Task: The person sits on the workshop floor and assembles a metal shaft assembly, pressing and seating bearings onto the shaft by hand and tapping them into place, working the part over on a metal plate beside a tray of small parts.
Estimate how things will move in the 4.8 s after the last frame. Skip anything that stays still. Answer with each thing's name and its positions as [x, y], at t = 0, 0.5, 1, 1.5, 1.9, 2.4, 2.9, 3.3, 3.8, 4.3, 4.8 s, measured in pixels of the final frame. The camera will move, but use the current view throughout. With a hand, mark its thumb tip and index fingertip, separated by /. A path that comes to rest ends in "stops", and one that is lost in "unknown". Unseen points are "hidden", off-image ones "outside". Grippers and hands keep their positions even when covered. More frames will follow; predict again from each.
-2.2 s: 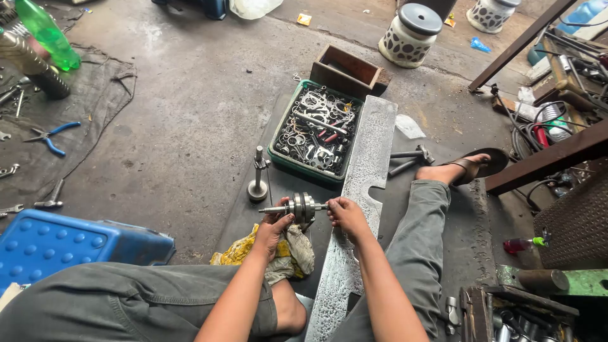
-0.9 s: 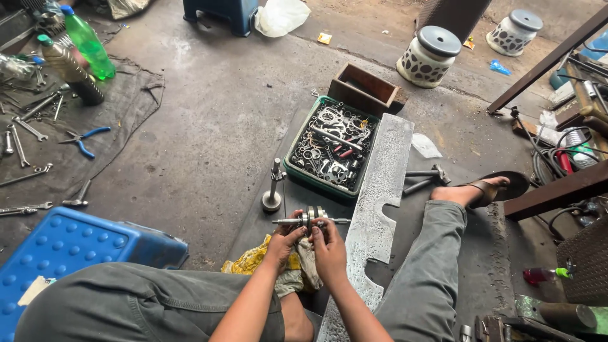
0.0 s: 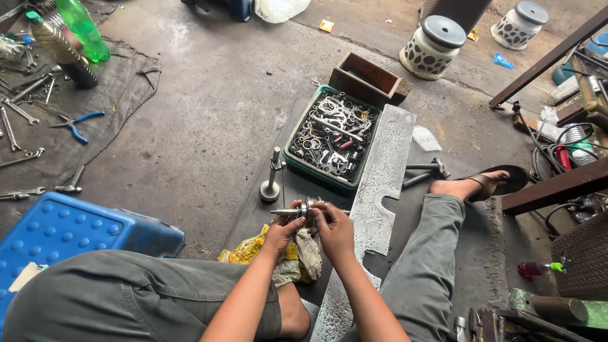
left hand: [303, 221]/[299, 201] [304, 221]/[300, 201] [303, 220]/[300, 200] [304, 219]/[300, 200] [299, 218]/[296, 200] [297, 215]/[296, 201] [298, 216]/[296, 201] [298, 217]/[295, 202] [297, 216]/[294, 201] [297, 214]/[296, 201] [293, 210]/[296, 201]

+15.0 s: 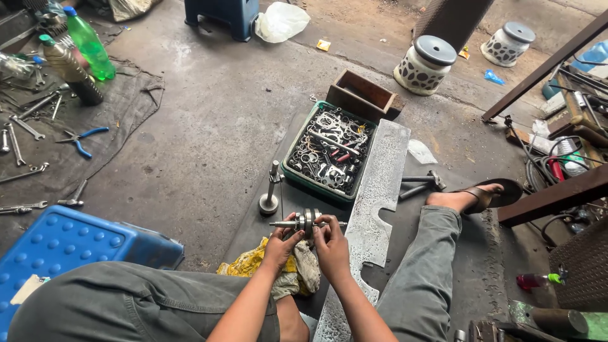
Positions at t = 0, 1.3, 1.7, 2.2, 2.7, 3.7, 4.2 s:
right hand: [315, 229]/[318, 223] [311, 235]/[315, 206] [313, 236]/[318, 208] [313, 229]/[311, 227] [315, 229]/[310, 223] [315, 229]/[312, 220] [316, 227]/[314, 220]

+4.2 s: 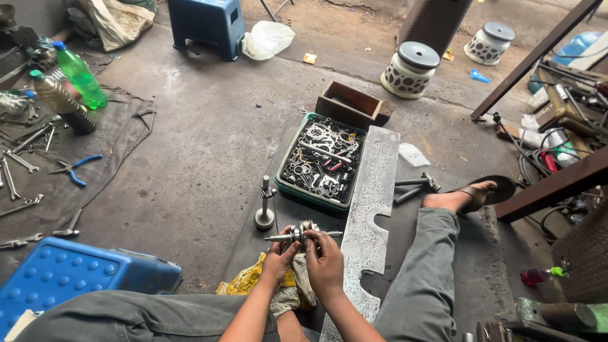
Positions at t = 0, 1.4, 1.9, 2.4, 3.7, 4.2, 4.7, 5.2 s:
left hand: [298, 244]/[291, 225] [296, 244]/[289, 226] [296, 244]/[291, 224] [291, 243]/[285, 235] [289, 231]/[292, 228] [290, 238]/[293, 230] [293, 242]/[293, 231] [293, 242]/[294, 231]

